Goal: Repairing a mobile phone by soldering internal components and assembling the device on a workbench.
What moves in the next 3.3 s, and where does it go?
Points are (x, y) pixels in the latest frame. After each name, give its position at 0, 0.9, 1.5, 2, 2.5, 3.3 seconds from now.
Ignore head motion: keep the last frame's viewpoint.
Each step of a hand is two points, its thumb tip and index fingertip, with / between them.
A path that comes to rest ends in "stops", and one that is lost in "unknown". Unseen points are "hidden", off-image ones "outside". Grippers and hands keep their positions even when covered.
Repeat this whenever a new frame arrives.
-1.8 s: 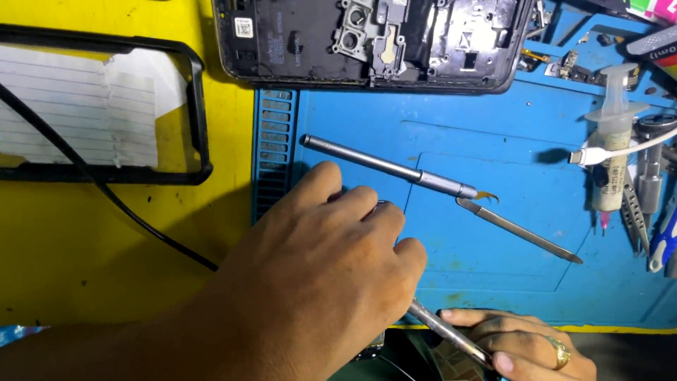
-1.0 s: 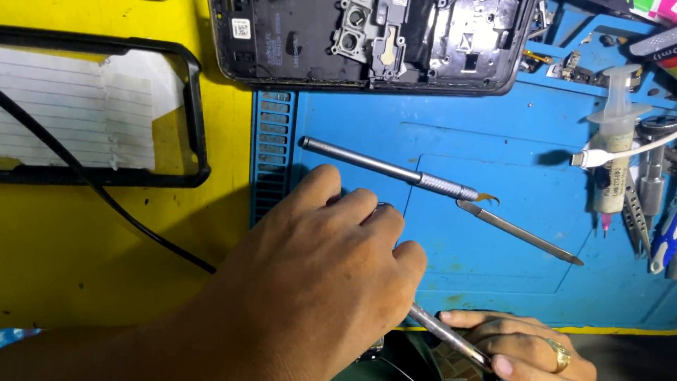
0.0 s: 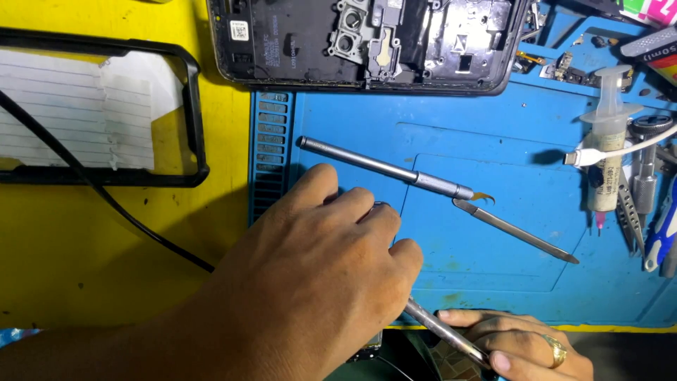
soldering iron with blue handle: (463, 345) (465, 345) (466, 343) (466, 343) (465, 365) (425, 375)
opened smartphone with exposed board and silver battery: (372, 342) (371, 342) (372, 341) (370, 341) (358, 346) outside
left hand: (377, 253)/(355, 294) (380, 257)/(356, 293) (386, 257)/(360, 291) (389, 255)/(357, 291) (358, 279)/(344, 311) outside
right hand: (488, 361)/(487, 350) (488, 358)/(485, 346) (489, 360)/(488, 344) (492, 361)/(489, 345) (497, 375)/outside outside

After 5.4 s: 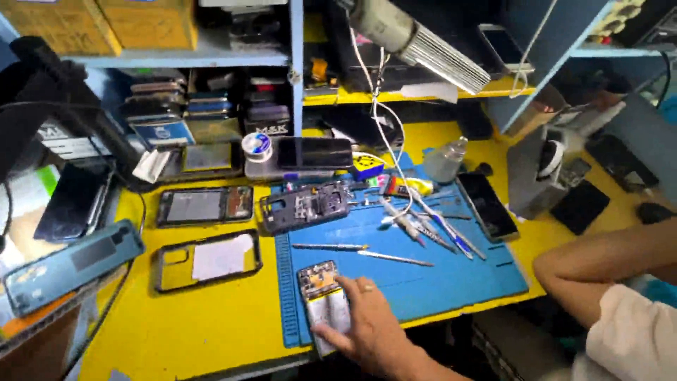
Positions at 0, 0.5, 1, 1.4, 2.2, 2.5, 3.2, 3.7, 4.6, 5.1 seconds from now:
opened smartphone with exposed board and silver battery: (326, 305) (328, 294) (332, 273) (319, 238) (351, 186) (352, 191) (347, 215) (331, 193) (326, 186) (325, 183)
right hand: (312, 328)/(334, 278) (326, 332)/(337, 267) (338, 314)/(351, 246) (326, 278)/(348, 217) (358, 205)/(359, 195) (365, 212)/(369, 207) (374, 212)/(386, 220) (384, 195)/(372, 189) (333, 243)/(319, 223) (343, 244)/(329, 227)

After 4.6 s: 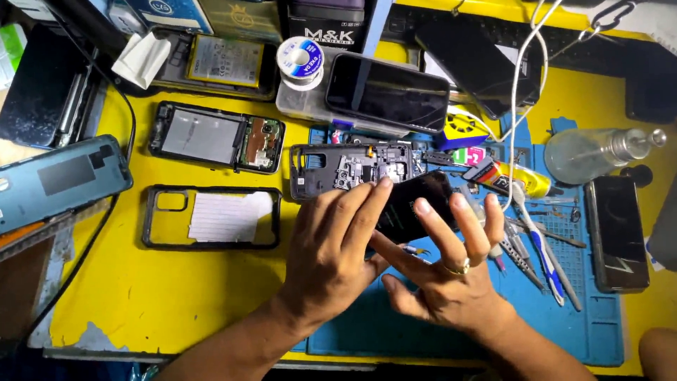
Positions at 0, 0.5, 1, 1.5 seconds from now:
left hand: (391, 221)/(384, 181) (394, 230)/(383, 180) (410, 237)/(385, 181) (420, 262)/(389, 177)
right hand: (385, 279)/(371, 236) (401, 285)/(385, 247) (400, 291)/(381, 256) (503, 243)/(484, 237)

